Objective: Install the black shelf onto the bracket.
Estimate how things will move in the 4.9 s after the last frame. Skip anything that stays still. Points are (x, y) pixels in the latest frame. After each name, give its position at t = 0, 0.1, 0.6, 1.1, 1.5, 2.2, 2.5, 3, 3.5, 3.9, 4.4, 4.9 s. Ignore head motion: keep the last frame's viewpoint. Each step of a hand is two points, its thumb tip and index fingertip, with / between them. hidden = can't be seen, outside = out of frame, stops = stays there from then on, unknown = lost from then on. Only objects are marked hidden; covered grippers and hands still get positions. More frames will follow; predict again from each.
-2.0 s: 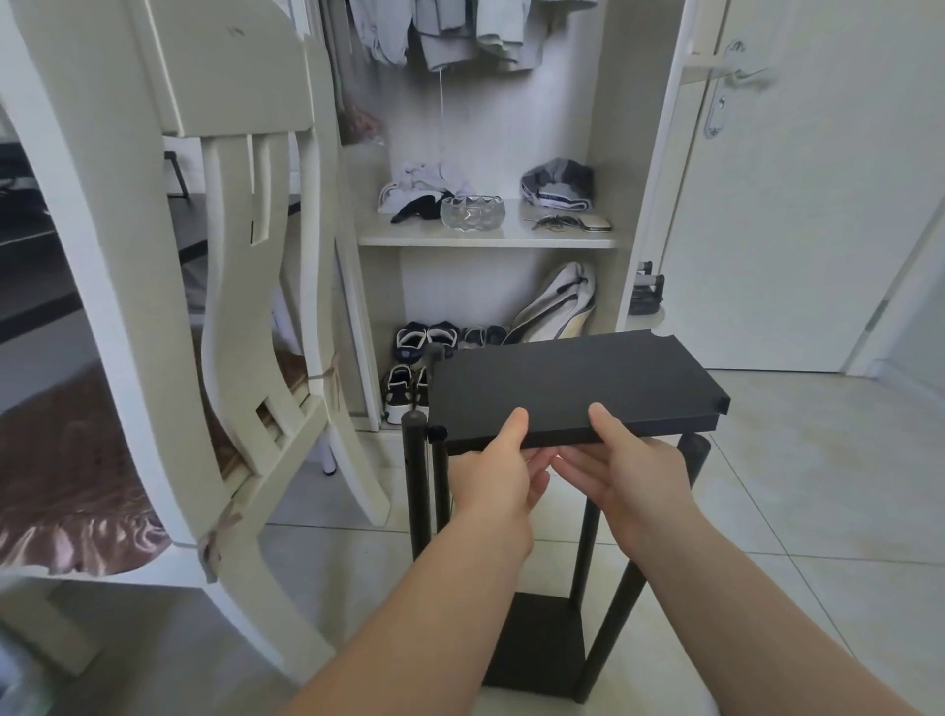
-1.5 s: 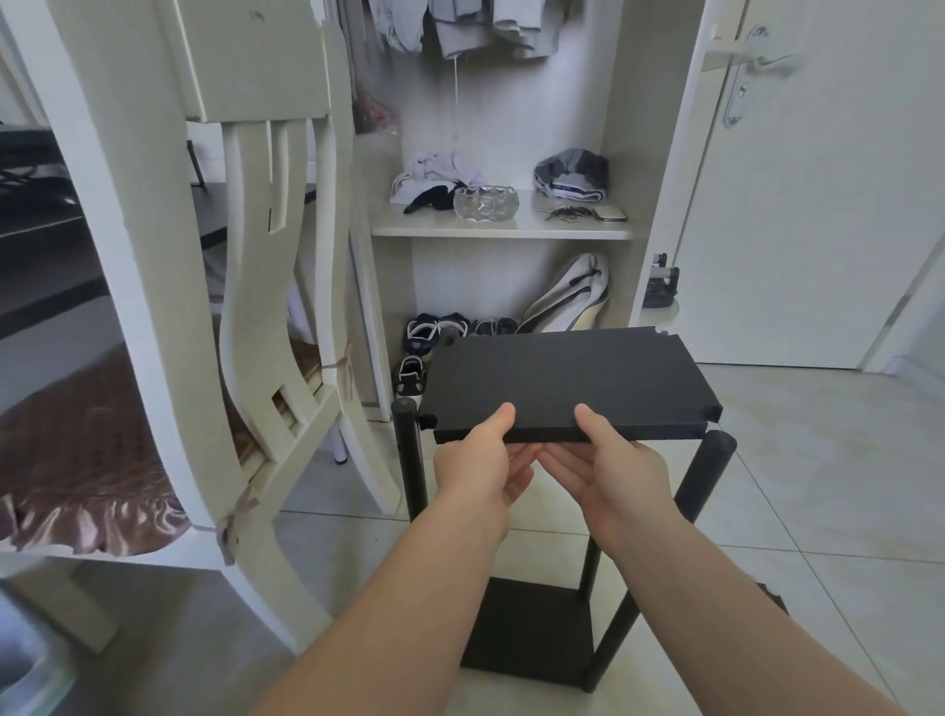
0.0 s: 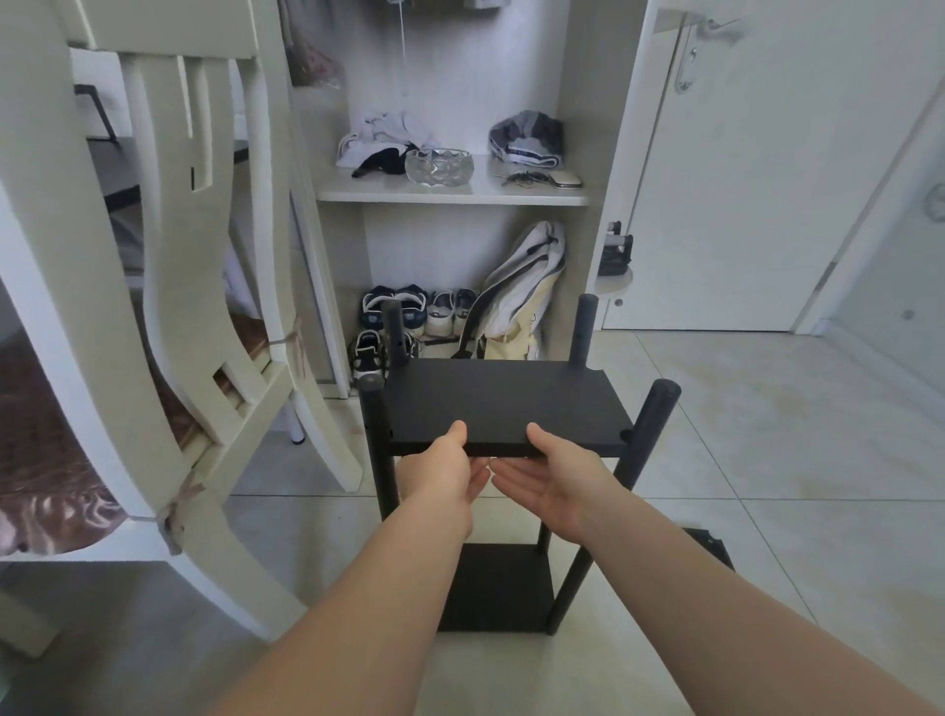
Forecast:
black four-pole bracket frame: (509, 539) (509, 539) (509, 539) (502, 517) (490, 514) (500, 519) (484, 530) stops
black notched shelf panel: (502, 403) (501, 404) (485, 402) (487, 407) (486, 407) (493, 407) (488, 404) (495, 406) (490, 428) (488, 463) (489, 487) (486, 498)
left hand: (464, 427)/(454, 442) (463, 430)/(454, 445) (449, 436)/(443, 454) (450, 442)/(440, 462) (450, 441)/(440, 455) (457, 435)/(448, 448) (460, 431)/(452, 444) (459, 434)/(450, 444) (455, 454)/(445, 463) (455, 495)/(447, 503) (456, 521)/(449, 530) (455, 531)/(450, 542)
right hand: (517, 428)/(508, 443) (517, 432)/(508, 445) (516, 441)/(529, 482) (545, 321)/(533, 319) (556, 303)/(551, 291) (592, 330)/(592, 302) (570, 357)/(556, 331) (543, 430)/(536, 451) (540, 458)/(525, 469) (537, 489)/(525, 502) (531, 516)/(521, 530) (529, 524)/(520, 539)

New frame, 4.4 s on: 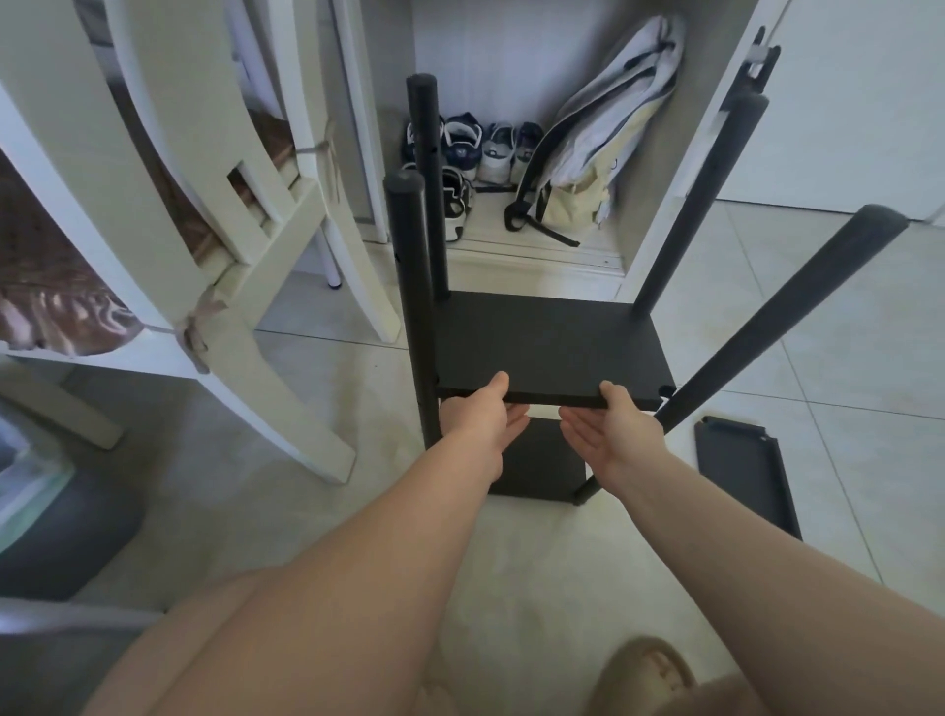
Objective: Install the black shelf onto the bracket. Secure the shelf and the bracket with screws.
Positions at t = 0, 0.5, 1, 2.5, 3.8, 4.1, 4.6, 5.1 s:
black four-pole bracket frame: (539, 391) (539, 391) (539, 391) (576, 364) (575, 398) (571, 402) (577, 426) (582, 449)
black notched shelf panel: (549, 347) (543, 359) (541, 366) (582, 345) (607, 403) (600, 412) (600, 426) (606, 443)
left hand: (508, 379)/(497, 387) (504, 389)/(496, 400) (506, 394)/(496, 405) (497, 324)/(493, 290) (652, 419)/(594, 347) (613, 396)/(591, 395) (614, 423)/(590, 417) (622, 449)/(592, 445)
right hand: (596, 385)/(579, 398) (590, 393)/(577, 407) (586, 402)/(574, 416) (673, 355)/(658, 354) (716, 435)/(711, 429) (708, 452)/(704, 444) (702, 494)/(705, 492) (710, 525)/(714, 525)

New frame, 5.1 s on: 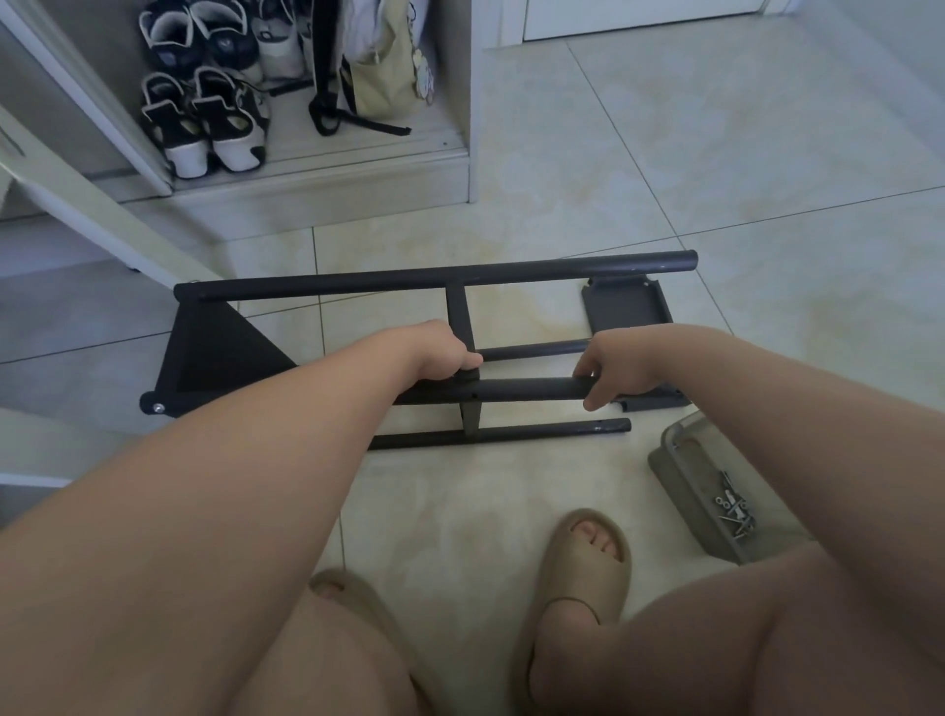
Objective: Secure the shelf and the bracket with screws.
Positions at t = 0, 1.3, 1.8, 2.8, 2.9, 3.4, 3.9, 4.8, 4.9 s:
black four-pole bracket frame: (421, 376) (434, 404) (432, 397) (382, 358) (391, 356) (461, 350) (441, 352) (407, 375) (410, 371)
black notched shelf panel: (465, 354) (479, 376) (478, 376) (425, 337) (431, 334) (528, 328) (502, 329) (445, 359) (447, 355)
left hand: (481, 356)/(455, 360) (487, 381)/(481, 392) (490, 381)/(483, 377) (432, 323)/(432, 320) (439, 318)/(435, 317) (555, 303)/(539, 304) (519, 311)/(507, 313) (445, 354)/(442, 357) (447, 344)/(442, 349)
right hand: (582, 403)/(589, 400) (600, 437)/(595, 417) (603, 432)/(599, 419) (544, 348)/(540, 351) (548, 346)/(544, 349) (664, 333)/(649, 325) (626, 344)/(616, 339) (553, 397)/(548, 380) (558, 380)/(551, 370)

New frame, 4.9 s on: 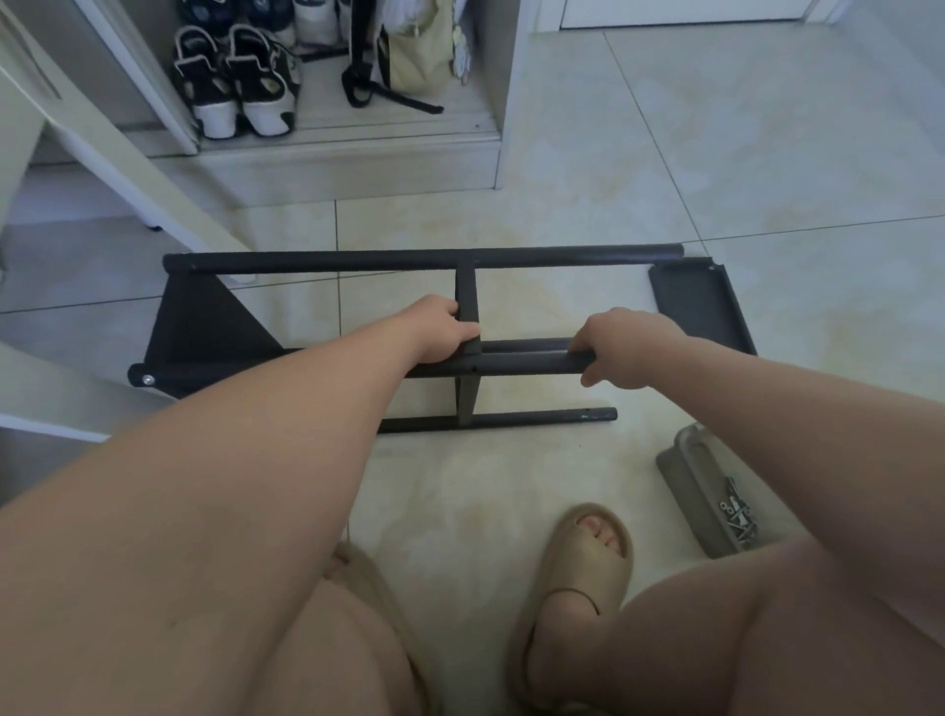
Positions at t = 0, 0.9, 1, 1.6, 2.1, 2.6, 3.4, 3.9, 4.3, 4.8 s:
black four-pole bracket frame: (421, 354) (409, 336) (406, 331) (420, 332) (420, 332) (420, 332) (420, 332) (420, 332) (420, 332) (442, 339)
translucent plastic screw box: (719, 497) (719, 497) (719, 497) (719, 497) (757, 493) (757, 490) (771, 484) (742, 446) stops
silver screw: hidden hidden hidden hidden hidden hidden hidden (692, 382) (513, 375) (473, 358)
left hand: (476, 327)/(469, 332) (481, 308)/(450, 286) (510, 304)/(484, 269) (675, 426)/(662, 401) (698, 440)/(680, 422) (671, 482)/(670, 478) (689, 495)/(661, 470) (605, 418)/(588, 409) (430, 355)/(433, 355) (421, 320)/(423, 335)
right hand: (583, 371)/(577, 361) (609, 366)/(600, 308) (630, 369)/(622, 304) (791, 470)/(783, 435) (752, 489)/(741, 478) (738, 494)/(724, 473) (768, 474)/(756, 474) (708, 386)/(712, 387) (526, 375)/(531, 377) (491, 362)/(484, 362)

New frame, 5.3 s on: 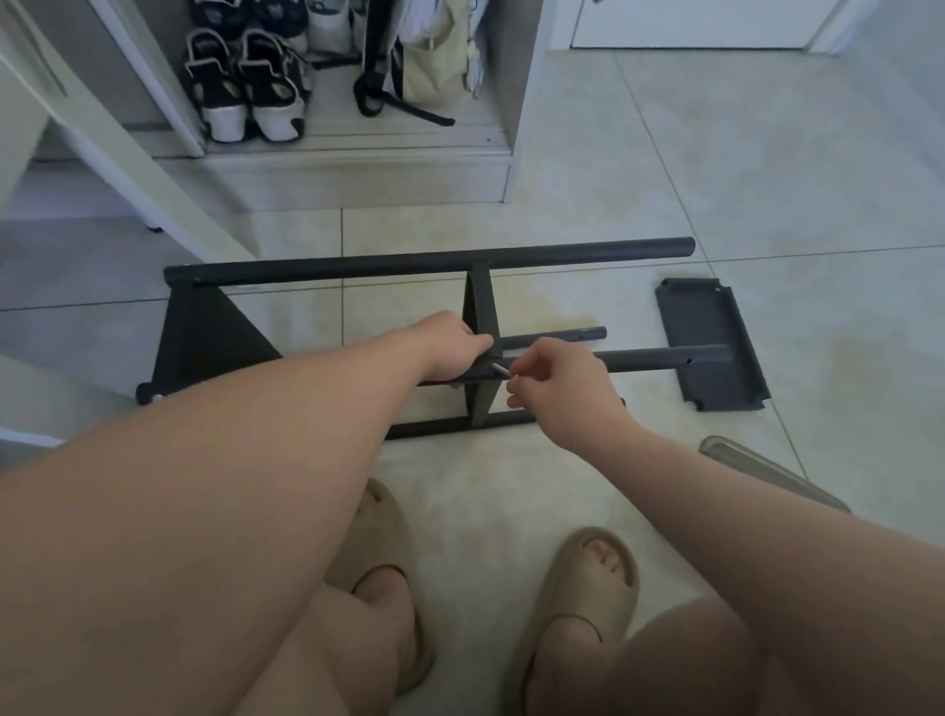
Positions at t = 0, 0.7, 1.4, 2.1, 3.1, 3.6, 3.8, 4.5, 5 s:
black four-pole bracket frame: (436, 354) (434, 355) (435, 354) (440, 355) (438, 355) (438, 356) (439, 352) (377, 347) (377, 347)
translucent plastic screw box: (768, 475) (768, 475) (768, 475) (768, 475) (768, 475) (768, 475) (768, 475) (768, 475) (791, 513)
left hand: (488, 335)/(474, 372) (495, 340)/(482, 374) (491, 341)/(476, 372) (489, 343)/(476, 374) (495, 342)/(478, 373) (494, 343)/(473, 360) (484, 345)/(472, 357) (690, 387)/(690, 380) (699, 506)/(669, 485)
right hand: (521, 376)/(515, 376) (523, 388)/(517, 388) (524, 388)/(516, 388) (509, 381)/(504, 383) (501, 381)/(512, 374) (501, 369)/(514, 353) (500, 363)/(515, 350) (763, 454)/(754, 408) (752, 516)/(740, 505)

